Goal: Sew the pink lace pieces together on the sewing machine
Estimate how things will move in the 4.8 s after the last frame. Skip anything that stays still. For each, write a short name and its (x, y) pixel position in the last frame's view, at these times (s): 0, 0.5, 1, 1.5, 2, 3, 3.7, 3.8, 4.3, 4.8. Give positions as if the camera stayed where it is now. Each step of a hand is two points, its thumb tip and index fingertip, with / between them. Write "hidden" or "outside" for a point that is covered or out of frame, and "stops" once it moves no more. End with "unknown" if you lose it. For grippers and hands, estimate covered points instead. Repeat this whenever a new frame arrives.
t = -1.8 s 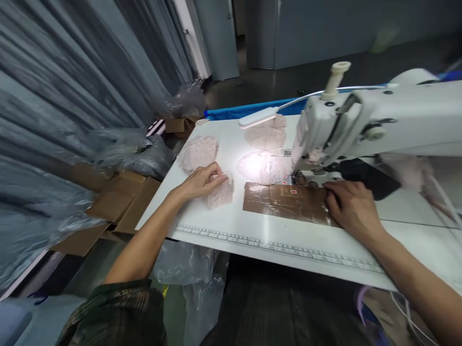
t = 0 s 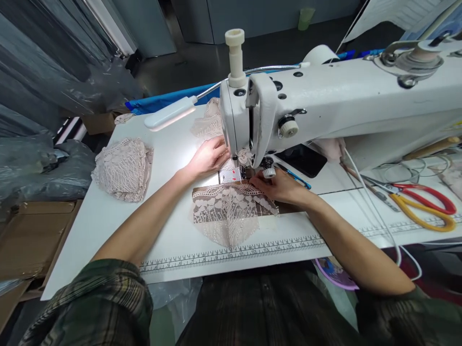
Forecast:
pink lace piece: (228, 214) (231, 216) (226, 216) (222, 215) (222, 209) (219, 194) (218, 192) (218, 193) (219, 192) (224, 201)
right hand: (249, 182)/(257, 191) (248, 190)/(248, 187) (255, 181)/(255, 181) (233, 206)/(233, 198) (229, 199)/(232, 204) (256, 188)/(244, 179) (254, 196)/(241, 188) (256, 197)/(241, 189) (258, 198)/(241, 194) (256, 208)/(240, 204)

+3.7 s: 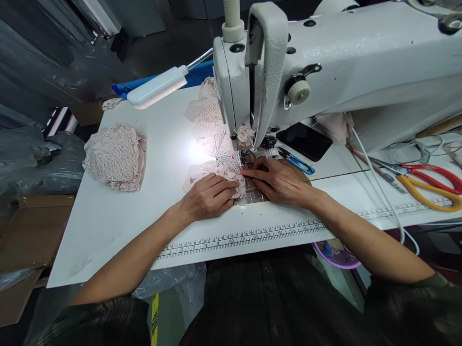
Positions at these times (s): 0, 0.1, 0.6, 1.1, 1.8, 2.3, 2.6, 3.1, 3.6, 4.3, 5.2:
pink lace piece: (217, 179) (217, 179) (217, 178) (222, 187) (222, 185) (222, 186) (221, 186) (222, 186) (222, 182) (223, 180) (219, 180)
left hand: (235, 198)/(237, 195) (234, 197)/(237, 195) (234, 196)/(239, 193) (239, 207)/(238, 190) (239, 203)/(239, 176) (241, 205)/(237, 177) (240, 200)/(235, 178) (239, 195)/(238, 175) (238, 188)/(240, 172) (236, 183)/(243, 168) (237, 183)/(243, 170)
right hand: (254, 182)/(241, 173) (256, 182)/(241, 175) (259, 184)/(241, 180) (256, 194)/(239, 190) (256, 192)/(240, 190) (255, 193)/(240, 190) (256, 193)/(240, 191) (255, 192)/(240, 190) (255, 189)/(239, 188) stops

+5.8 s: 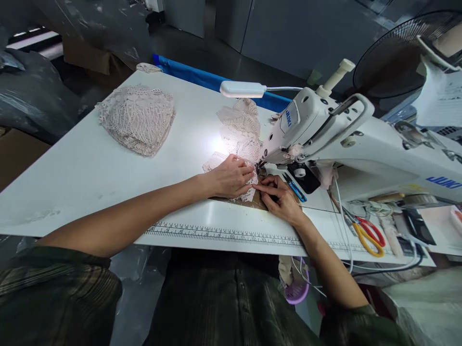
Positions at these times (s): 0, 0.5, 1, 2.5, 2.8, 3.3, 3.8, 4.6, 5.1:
pink lace piece: (232, 178) (235, 177) (235, 176) (239, 175) (240, 166) (238, 166) (242, 164) stops
left hand: (252, 188)/(252, 180) (251, 187)/(255, 179) (253, 187)/(256, 182) (257, 180)/(258, 167) (256, 186)/(256, 187) (256, 186)/(257, 182) (255, 172)/(260, 171) (253, 183)/(257, 185) (253, 189)/(256, 188)
right hand: (264, 194)/(251, 188) (264, 195)/(252, 188) (264, 195)/(253, 187) (275, 178)/(272, 180) (277, 178)/(272, 178) (264, 193)/(254, 185) (266, 193)/(253, 181) (266, 194)/(253, 188) (274, 190)/(261, 184)

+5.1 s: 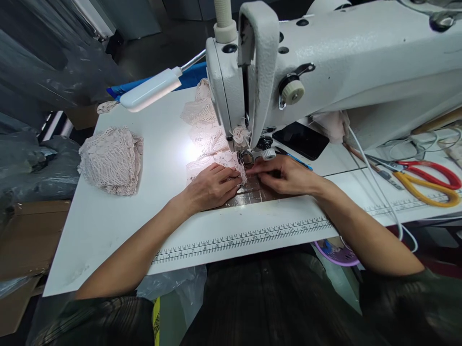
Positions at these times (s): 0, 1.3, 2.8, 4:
left hand: (238, 187)/(242, 183) (236, 187)/(243, 184) (239, 193)/(242, 179) (241, 191)/(236, 165)
right hand: (261, 179)/(245, 177) (260, 168)/(245, 162) (251, 178)/(241, 167) (254, 174)/(245, 166)

